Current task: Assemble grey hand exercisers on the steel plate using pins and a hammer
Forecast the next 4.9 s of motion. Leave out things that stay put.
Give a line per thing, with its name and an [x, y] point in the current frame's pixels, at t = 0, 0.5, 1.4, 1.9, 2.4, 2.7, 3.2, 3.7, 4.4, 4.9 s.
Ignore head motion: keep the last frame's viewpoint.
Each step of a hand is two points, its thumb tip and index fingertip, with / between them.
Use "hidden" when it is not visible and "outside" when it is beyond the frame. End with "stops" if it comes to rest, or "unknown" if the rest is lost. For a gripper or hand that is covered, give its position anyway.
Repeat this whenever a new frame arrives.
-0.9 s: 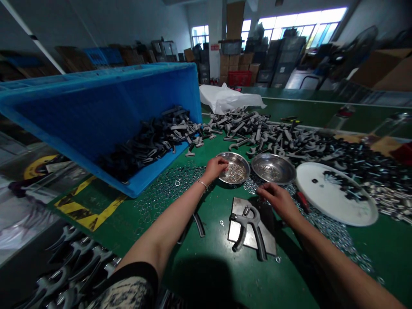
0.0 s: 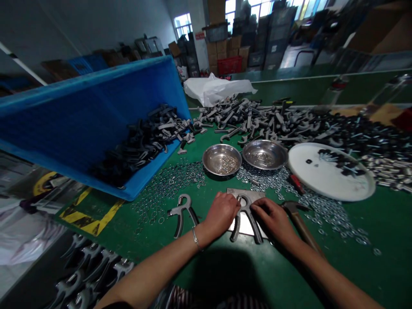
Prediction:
red-handled screwdriver: [297, 184] [297, 184] [297, 184] [303, 178] [265, 197] [248, 206] [321, 185] [299, 192] stops
wooden-handled claw hammer: [306, 233] [306, 233] [306, 233] [306, 233] [306, 233] [306, 233] [306, 233] [306, 233] [321, 250] [294, 238]
left hand: [240, 206]/[237, 207] [236, 220]/[242, 210] [243, 224]/[243, 228] [242, 219]/[244, 219] [242, 217]/[242, 217] [242, 218]/[243, 212] [241, 205]/[241, 206] [245, 205]/[242, 208] stops
right hand: [253, 205]/[253, 209] [255, 205]/[256, 207] [266, 213]/[268, 216] [283, 185]/[285, 186] [254, 199]/[257, 201] [244, 210]/[241, 207] [301, 183]/[300, 191] unknown

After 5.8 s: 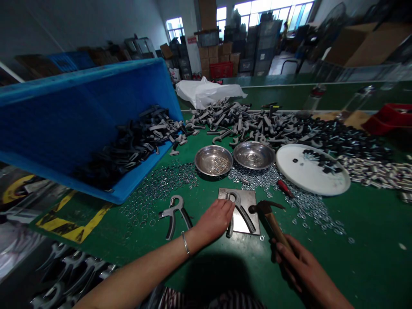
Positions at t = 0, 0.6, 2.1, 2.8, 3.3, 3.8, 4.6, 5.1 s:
red-handled screwdriver: [285, 189] [285, 189] [285, 189] [285, 189] [285, 182] [286, 175] [242, 197] [245, 176]
wooden-handled claw hammer: [281, 239] [279, 227] [269, 218] [252, 199] [287, 228] stops
left hand: [230, 214]/[235, 207] [231, 199]/[229, 201] [227, 191]/[225, 189] [221, 204]/[220, 206] unknown
right hand: [277, 242]/[274, 242] [275, 231]/[271, 229] [264, 218]/[267, 232] [249, 201]/[255, 206] unknown

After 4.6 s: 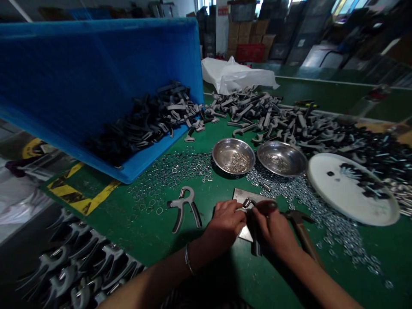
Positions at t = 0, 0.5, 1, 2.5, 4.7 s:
red-handled screwdriver: [265, 207] [277, 184] hidden [318, 208] [318, 208]
wooden-handled claw hammer: [308, 245] [308, 245] [308, 245] [291, 239] hidden
left hand: [244, 221]/[246, 220] [246, 223]/[246, 222] [253, 213]/[249, 213] [245, 225]/[242, 210] [211, 193]/[210, 192]
right hand: [255, 209]/[257, 210] [281, 186]/[271, 197] unknown

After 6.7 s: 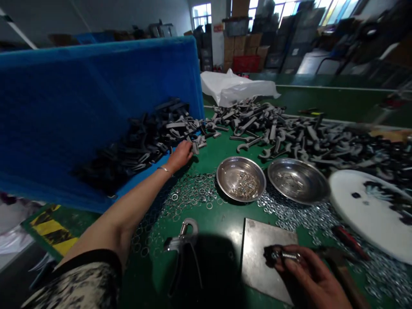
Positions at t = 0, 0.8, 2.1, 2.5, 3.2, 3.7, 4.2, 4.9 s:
short grey exerciser handle: [192, 146] outside outside outside [290, 293] outside outside outside
steel coil spring: hidden outside outside outside [279, 266] [259, 290] outside outside
adjustment screw with black knob: hidden hidden hidden hidden [363, 182] [294, 286] outside outside
left hand: [193, 153]/[194, 150] outside outside outside [295, 271]/[289, 282] [271, 291]/[271, 292] outside outside

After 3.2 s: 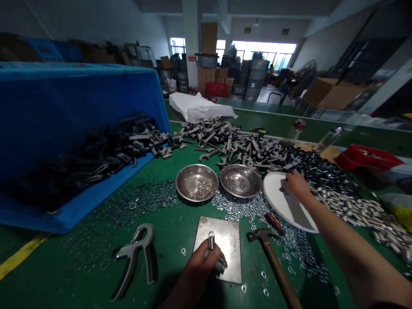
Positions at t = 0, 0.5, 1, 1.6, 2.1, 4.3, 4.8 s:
short grey exerciser handle: [216, 260] [199, 290] outside outside outside [210, 239] [215, 242]
steel coil spring: [211, 242] [187, 259] [177, 286] outside outside [228, 234] [226, 235]
adjustment screw with black knob: [287, 178] [227, 259] [217, 287] [213, 296] [210, 301] [218, 253] [218, 254]
left hand: [223, 244]/[221, 256] [197, 259]/[202, 263] [188, 285]/[197, 285] outside/[201, 305] outside/[198, 308] [239, 192]/[240, 190] [218, 228]/[214, 233]
right hand: [284, 177]/[287, 176] [229, 279]/[231, 262] outside/[209, 308] outside outside [289, 266]/[279, 262] unknown

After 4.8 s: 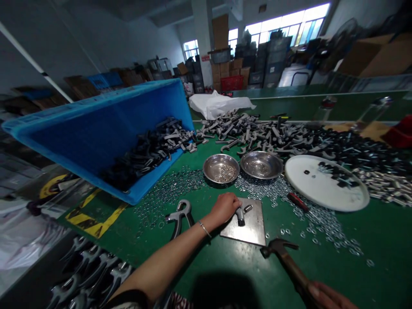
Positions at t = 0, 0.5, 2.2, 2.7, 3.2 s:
wooden-handled claw hammer: [300, 233] [295, 233] [299, 243] stops
short grey exerciser handle: [238, 214] [238, 213] [246, 231] [234, 292] [236, 282]
steel coil spring: [248, 209] [246, 209] hidden [247, 267] [238, 253]
long grey hooked exerciser handle: hidden hidden [197, 139] [196, 267] [224, 270]
left hand: [240, 202]/[237, 207] [250, 227]/[242, 197] [193, 144]/[189, 137] [202, 251]/[208, 238] [229, 252]/[234, 251]

